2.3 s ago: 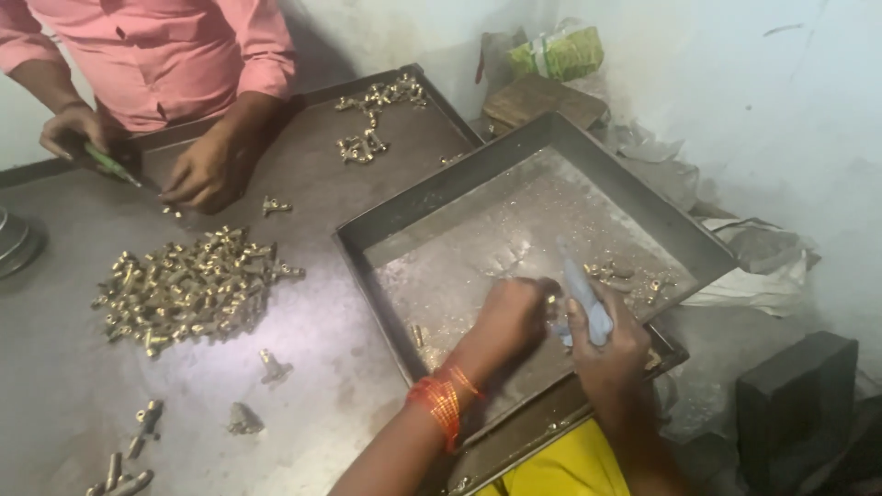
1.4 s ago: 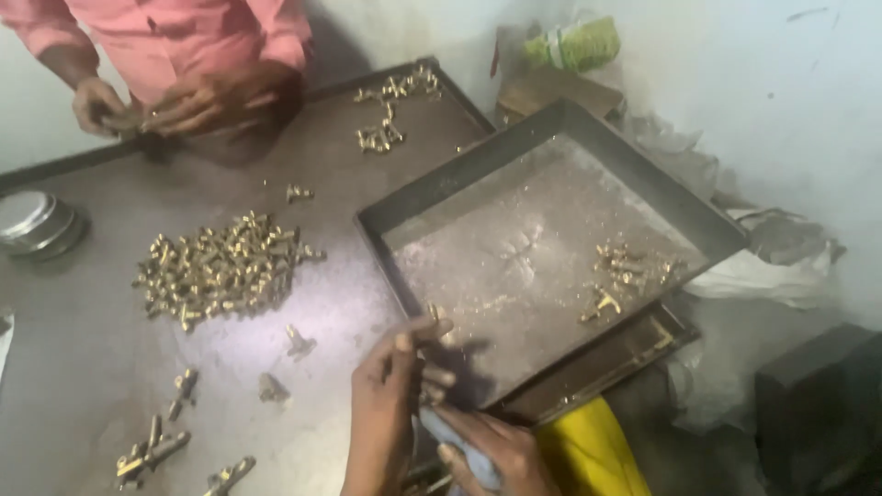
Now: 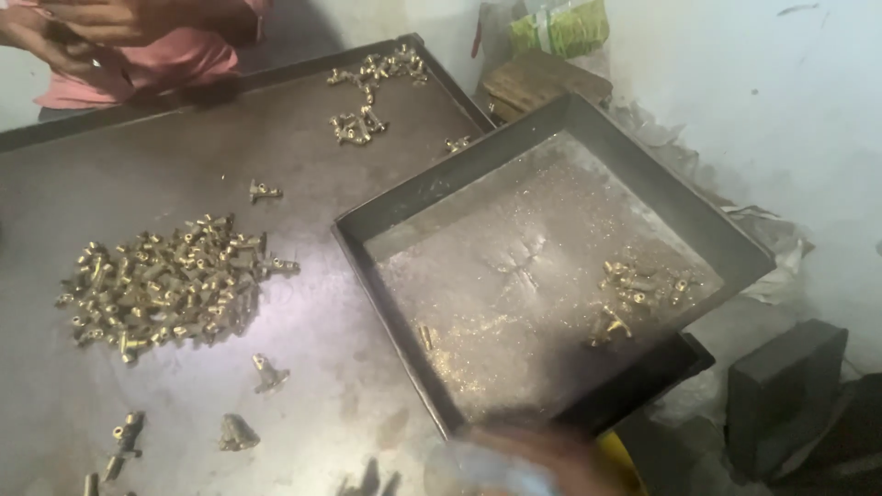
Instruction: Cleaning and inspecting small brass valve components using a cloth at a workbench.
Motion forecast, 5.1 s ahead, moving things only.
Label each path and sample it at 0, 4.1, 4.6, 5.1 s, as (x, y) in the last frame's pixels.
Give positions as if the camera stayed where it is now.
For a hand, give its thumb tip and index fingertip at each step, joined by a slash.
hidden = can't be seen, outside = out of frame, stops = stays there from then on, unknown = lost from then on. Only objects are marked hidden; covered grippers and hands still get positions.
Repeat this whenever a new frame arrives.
blue cloth: (496, 471) (477, 400) (553, 394) (519, 420)
brass valve: hidden hidden (431, 471) outside
right hand: outside/(540, 467) (456, 401)/(468, 377) (577, 371)/(552, 353) (496, 419)/(498, 388)

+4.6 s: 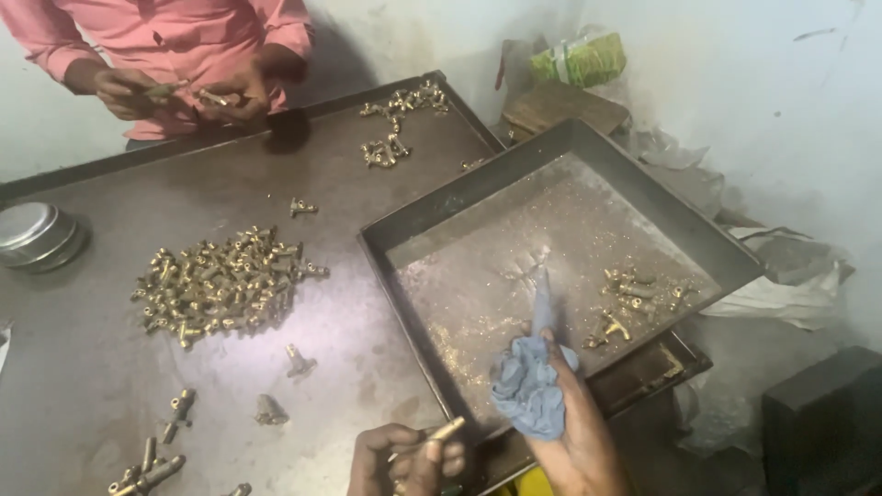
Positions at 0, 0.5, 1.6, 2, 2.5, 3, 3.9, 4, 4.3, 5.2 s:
blue cloth: (535, 375) (501, 391) (547, 363) (514, 408) (499, 465) (477, 442) (502, 400) (484, 404) (531, 360) (462, 426)
brass valve: (430, 440) outside (468, 485) outside hidden hidden (441, 491) (462, 481) (430, 481) outside
left hand: (427, 440)/(407, 431) (480, 457)/(476, 483) (480, 481)/outside (496, 484)/(491, 495) unknown
right hand: (555, 354)/(536, 341) (480, 387)/(485, 366) (522, 363)/(521, 362) (486, 408)/(494, 394) (472, 450)/(481, 424) (445, 450)/(463, 421) (513, 369)/(493, 361) (474, 400)/(474, 373) (497, 361)/(504, 360) (441, 424)/(454, 395)

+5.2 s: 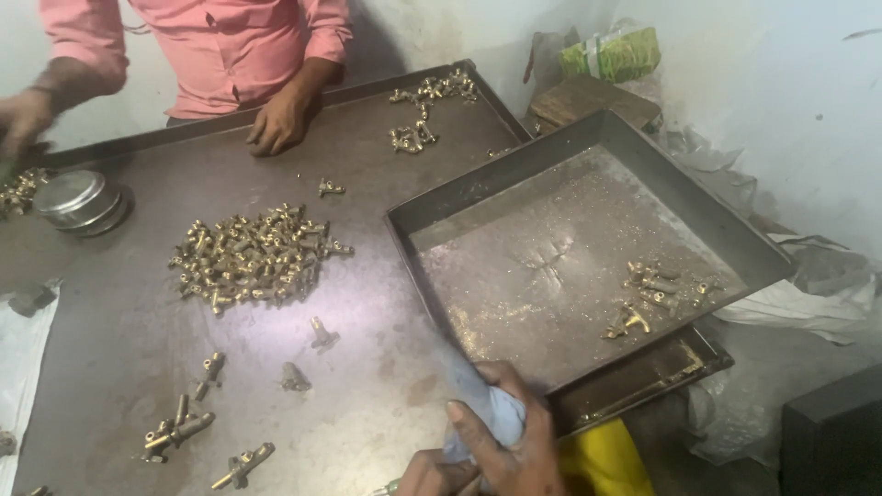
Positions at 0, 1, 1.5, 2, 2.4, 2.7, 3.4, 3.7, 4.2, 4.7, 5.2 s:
blue cloth: (482, 405) (463, 475) (448, 478) (436, 480) (425, 480) (484, 461) (497, 457) (433, 480) (480, 457) (455, 475) (497, 450)
brass valve: (469, 486) (396, 442) (368, 420) (380, 400) (392, 418) (404, 477) outside (410, 493) (420, 475) (418, 493) (292, 385)
left hand: (453, 456)/(444, 462) (371, 392)/(389, 387) (373, 400)/(380, 390) (377, 400)/(383, 392) (372, 423)/(383, 412) (374, 462)/(373, 444) (385, 486)/(382, 475) (394, 469)/(406, 452) (388, 460)/(398, 447) (394, 461)/(417, 426) (314, 380)/(299, 366)
right hand: (462, 402)/(475, 375) (459, 485)/(454, 446) unknown

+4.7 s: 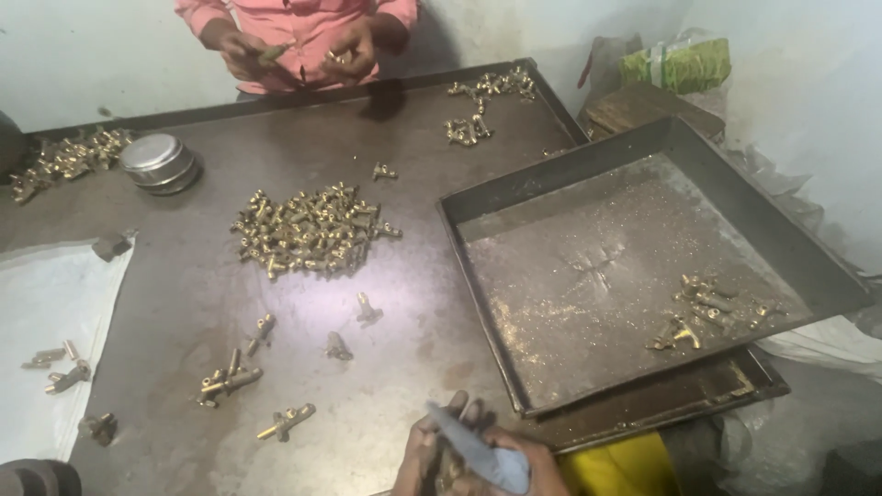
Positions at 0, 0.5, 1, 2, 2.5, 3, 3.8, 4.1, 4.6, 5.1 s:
blue cloth: (487, 456) (531, 437) (668, 349) (656, 374) (604, 389) (544, 440) (594, 462) (645, 462) (633, 445) (618, 424)
brass valve: (448, 468) (338, 349) hidden hidden hidden hidden hidden hidden hidden hidden
brass valve: hidden hidden hidden (590, 282) (526, 331) (503, 371) (489, 342) (442, 334) (368, 321) (368, 321)
brass valve: (685, 333) (685, 333) (685, 333) (685, 333) (685, 333) (685, 333) (685, 333) (685, 333) (683, 312) (585, 286)
left hand: (427, 434)/(451, 405) (358, 347)/(345, 332) (436, 278)/(415, 249) (603, 283)/(617, 274) (533, 319)/(547, 309) (506, 329)/(525, 332) (511, 349)/(521, 316) (479, 354)/(484, 310) (656, 307)/(688, 297) (600, 284)/(604, 261)
right hand: (473, 466)/(470, 433) (499, 447)/(498, 400) (658, 337)/(681, 314) (644, 362)/(656, 340) (570, 387)/(569, 354) (531, 439)/(521, 408) (585, 463)/(560, 433) (634, 459)/(612, 432) unknown

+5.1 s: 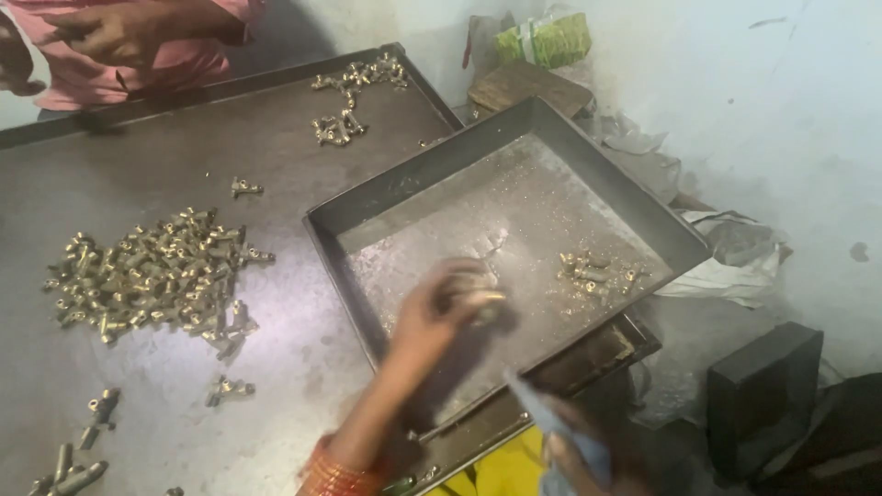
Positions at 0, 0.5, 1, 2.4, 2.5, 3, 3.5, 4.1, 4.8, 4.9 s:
blue cloth: (522, 450) (495, 438) (461, 467) outside outside (515, 343) (581, 304) (570, 348) (409, 477) (424, 478)
brass valve: (478, 299) (401, 371) (352, 415) (352, 467) (355, 462) (309, 428) (272, 401) stops
brass valve: hidden hidden hidden hidden hidden hidden (564, 257) (432, 288) (356, 412) (361, 414)
left hand: (487, 303)/(489, 275) (383, 383)/(387, 347) (311, 430)/(335, 402) (311, 431)/(338, 395) (307, 438)/(332, 387) (307, 454)/(305, 403) (556, 256)/(566, 234) (432, 293)/(432, 259) (321, 361)/(367, 346) (326, 361)/(364, 336)

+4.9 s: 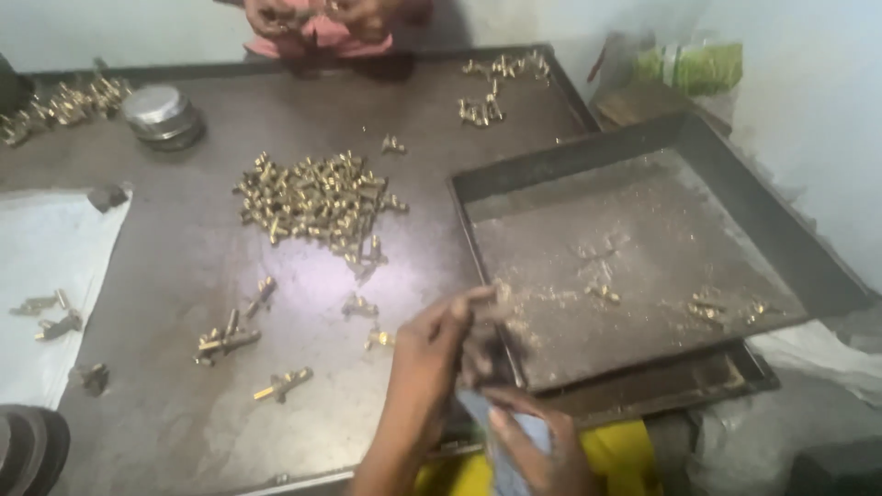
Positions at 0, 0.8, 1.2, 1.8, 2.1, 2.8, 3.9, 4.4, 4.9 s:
blue cloth: (510, 438) (513, 440) (673, 321) (676, 314) (653, 342) (505, 414) (479, 446) (710, 319) (748, 324)
brass valve: (477, 358) (387, 392) (389, 371) (393, 345) (393, 345) hidden hidden hidden hidden
brass valve: (602, 292) (602, 292) (602, 292) (616, 274) (507, 275) (450, 365) (363, 388) hidden hidden
small bunch of brass valves: (707, 309) (707, 309) (707, 309) (707, 309) (707, 309) (707, 309) (707, 309) (718, 304) (728, 300)
left hand: (462, 302)/(488, 294) (382, 369)/(390, 335) (426, 341)/(425, 297) (611, 278)/(618, 270) (507, 273)/(509, 250) (437, 315)/(463, 308) (372, 397)/(382, 357) (411, 310)/(391, 269) (708, 319)/(741, 296)
right hand: (497, 414)/(485, 396) (498, 431)/(478, 416) (656, 302)/(672, 278) (671, 308)/(686, 280) (643, 335)/(640, 310) (488, 405)/(483, 371) (479, 436)/(466, 423) (690, 303)/(707, 285) (759, 311)/(760, 302)

